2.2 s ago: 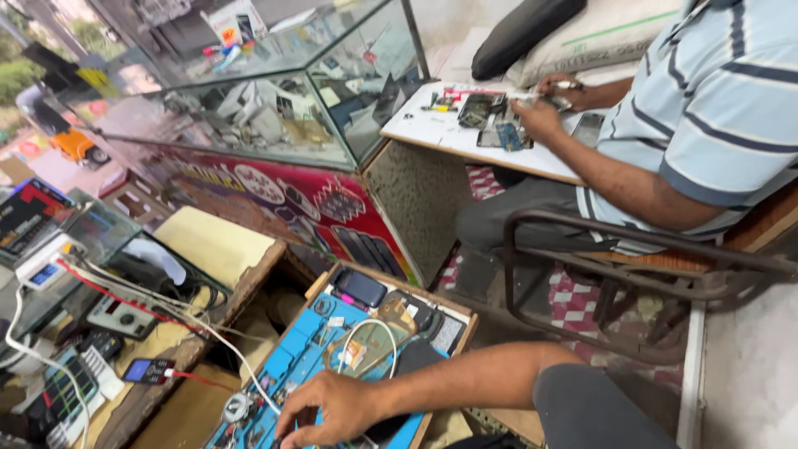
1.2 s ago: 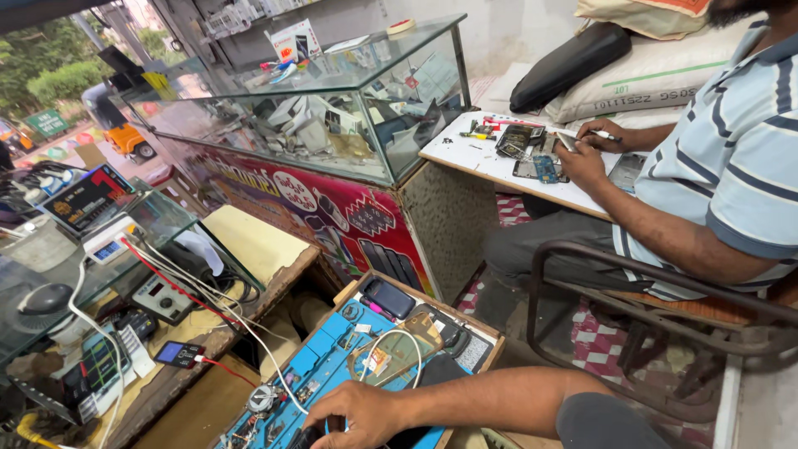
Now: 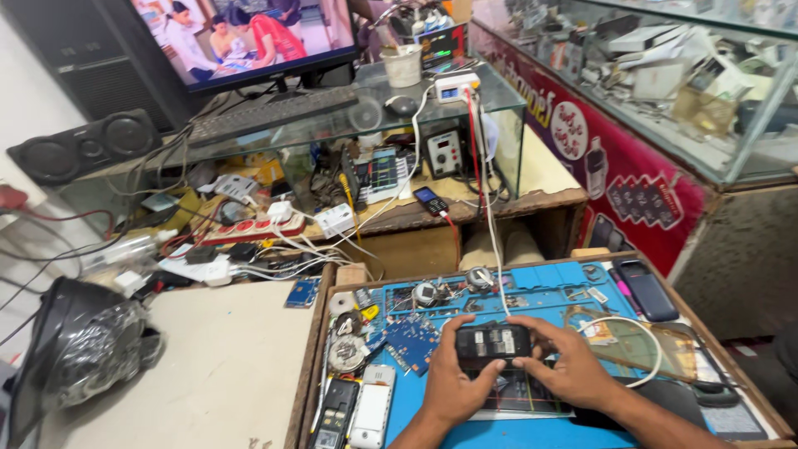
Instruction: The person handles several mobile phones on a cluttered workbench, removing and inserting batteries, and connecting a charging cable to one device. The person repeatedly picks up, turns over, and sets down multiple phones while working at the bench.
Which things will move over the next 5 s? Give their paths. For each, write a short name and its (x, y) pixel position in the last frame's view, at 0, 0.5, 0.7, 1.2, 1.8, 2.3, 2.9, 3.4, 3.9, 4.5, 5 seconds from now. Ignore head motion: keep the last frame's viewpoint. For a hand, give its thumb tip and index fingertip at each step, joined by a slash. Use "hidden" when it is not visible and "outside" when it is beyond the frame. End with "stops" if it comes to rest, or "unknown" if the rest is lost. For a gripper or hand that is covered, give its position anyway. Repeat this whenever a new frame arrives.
black keypad mobile phone: (494, 342) (495, 351) (495, 348) (499, 349) (504, 355) (504, 354) stops
left hand: (499, 363)/(471, 318) (500, 374)/(477, 333) (500, 370)/(477, 329) (504, 370)/(480, 331) (512, 376)/(487, 341) (511, 378)/(487, 338) stops
right hand: (517, 364)/(507, 320) (515, 372)/(508, 330) (513, 368)/(507, 327) (518, 367)/(510, 328) (524, 370)/(516, 338) (522, 374)/(514, 336) (523, 376)/(515, 335) (520, 377)/(512, 335) (536, 362)/(519, 320) (535, 361)/(517, 320) (536, 355)/(517, 317)

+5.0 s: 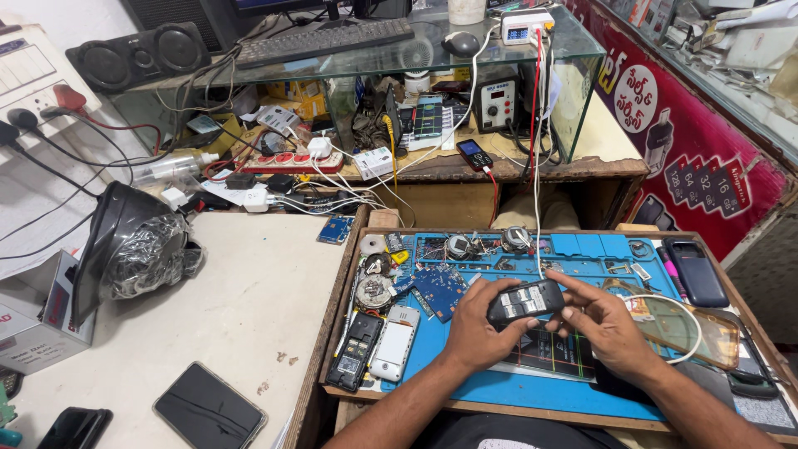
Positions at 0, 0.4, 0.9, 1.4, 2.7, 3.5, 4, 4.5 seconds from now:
black keypad mobile phone: (525, 302) (524, 302) (525, 302) (526, 301) (531, 307) (539, 317) stops
left hand: (532, 325)/(517, 284) (532, 325)/(518, 284) (532, 324)/(519, 284) (533, 324)/(520, 283) (537, 332)/(529, 285) (543, 345)/(537, 293) stops
right hand: (562, 312)/(549, 273) (561, 311)/(547, 275) (560, 310)/(547, 274) (561, 310)/(547, 275) (571, 318)/(550, 290) (576, 311)/(545, 298) (572, 325)/(543, 294) (568, 322)/(544, 290)

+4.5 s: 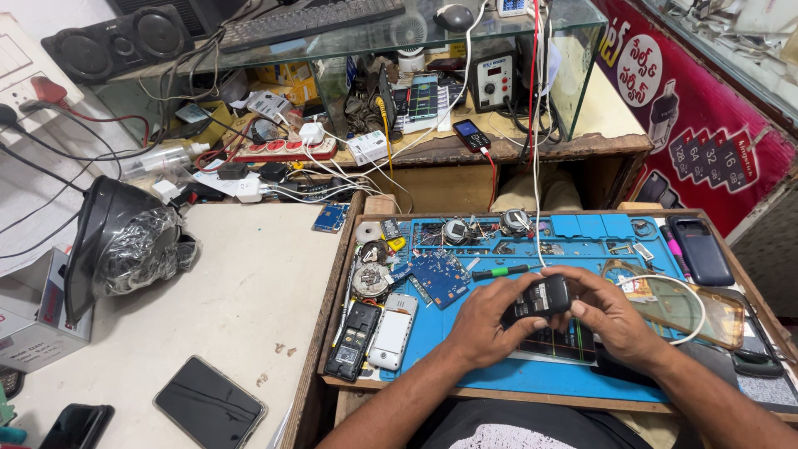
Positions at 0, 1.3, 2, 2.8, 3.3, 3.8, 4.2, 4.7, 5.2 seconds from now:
black keypad mobile phone: (536, 299) (527, 299) (524, 295) (527, 293) (534, 280) (532, 287) (535, 285) (535, 285) (537, 275)
left hand: (544, 326)/(536, 275) (521, 294)/(509, 298) (518, 287)/(509, 295) (510, 283)/(506, 294) (498, 273)/(507, 280) (487, 270)/(516, 281) (497, 274)/(521, 281) (498, 273)/(517, 279) (496, 269)/(517, 274)
right hand: (570, 306)/(545, 274) (566, 299)/(550, 286) (562, 293)/(546, 283) (551, 317)/(544, 271) (556, 305)/(554, 258) (554, 308)/(549, 261) (559, 304)/(553, 261) (558, 306)/(553, 262) (558, 302)/(553, 255)

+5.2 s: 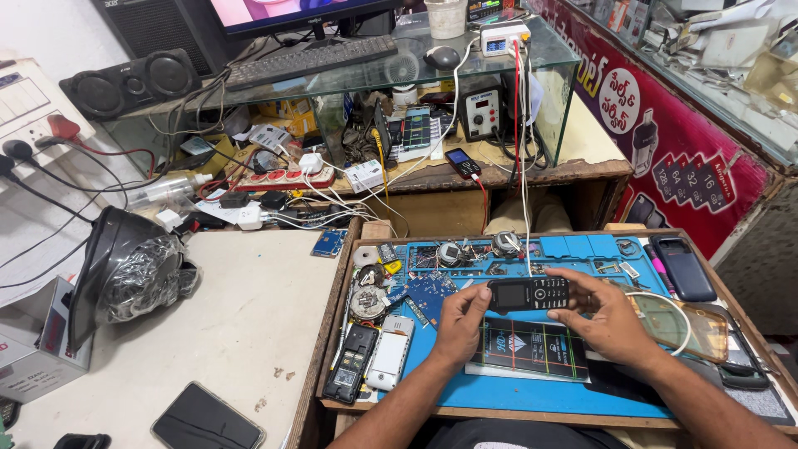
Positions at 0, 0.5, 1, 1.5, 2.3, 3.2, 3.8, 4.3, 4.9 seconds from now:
black keypad mobile phone: (527, 293) (525, 295) (523, 295) (531, 300) (530, 305) (530, 317) (532, 312) (535, 305) (532, 304)
left hand: (488, 289)/(508, 293) (490, 290)/(505, 296) (481, 284)/(502, 291) (508, 307)/(511, 294) (506, 304)/(512, 293) (514, 318)/(518, 308) (513, 314)/(515, 304) (516, 316)/(514, 294) (512, 314)/(513, 290)
right hand: (549, 320)/(543, 274) (548, 318)/(544, 271) (547, 324)/(544, 274) (559, 304)/(547, 302) (556, 310)/(550, 318) (543, 326)/(542, 309) (543, 322)/(542, 306) (551, 311)/(547, 298) (548, 311)/(545, 296)

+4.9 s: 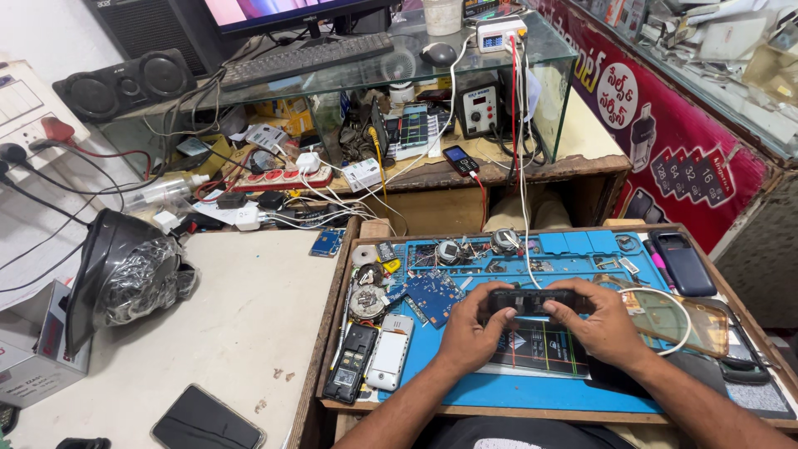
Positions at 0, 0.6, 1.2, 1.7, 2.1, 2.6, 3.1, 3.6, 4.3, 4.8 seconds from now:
black keypad mobile phone: (531, 302) (522, 308) (521, 314) (523, 307) (531, 307) (521, 305) (529, 302) (534, 300) (522, 304) (513, 297)
left hand: (511, 312)/(511, 288) (501, 298)/(503, 285) (503, 304)/(497, 297) (511, 309)/(504, 285) (521, 319)/(511, 275) (512, 307)/(502, 286) (505, 298)/(503, 283) (513, 312)/(510, 292) (514, 312)/(507, 287) (492, 291)/(487, 268)
right hand: (547, 308)/(544, 294) (536, 326)/(533, 312) (535, 324)/(531, 312) (547, 308)/(533, 303) (552, 301)/(533, 306) (555, 303)/(528, 301) (564, 294)/(536, 305) (575, 282)/(544, 303) (552, 302)/(531, 313) (542, 318)/(532, 305)

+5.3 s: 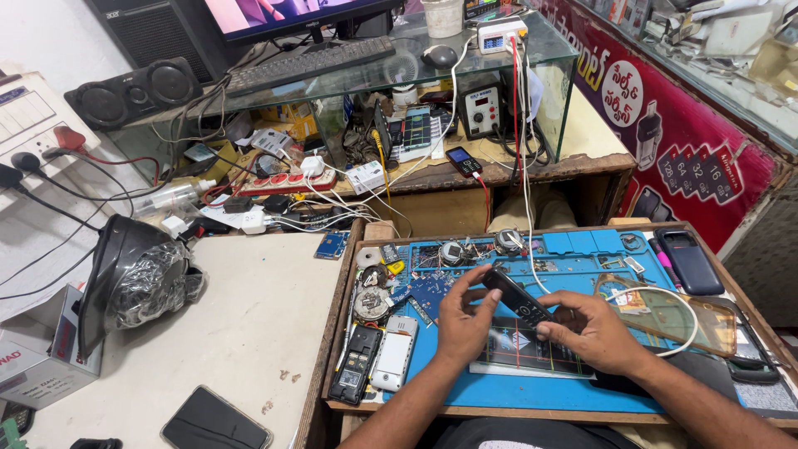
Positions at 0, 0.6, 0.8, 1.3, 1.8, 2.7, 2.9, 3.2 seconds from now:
left hand: (499, 296)/(490, 267) (533, 328)/(490, 259) (531, 324)/(490, 257) (521, 314)/(488, 258) (524, 319)/(487, 258) stops
right hand: (543, 330)/(536, 307) (533, 350)/(534, 312) stops

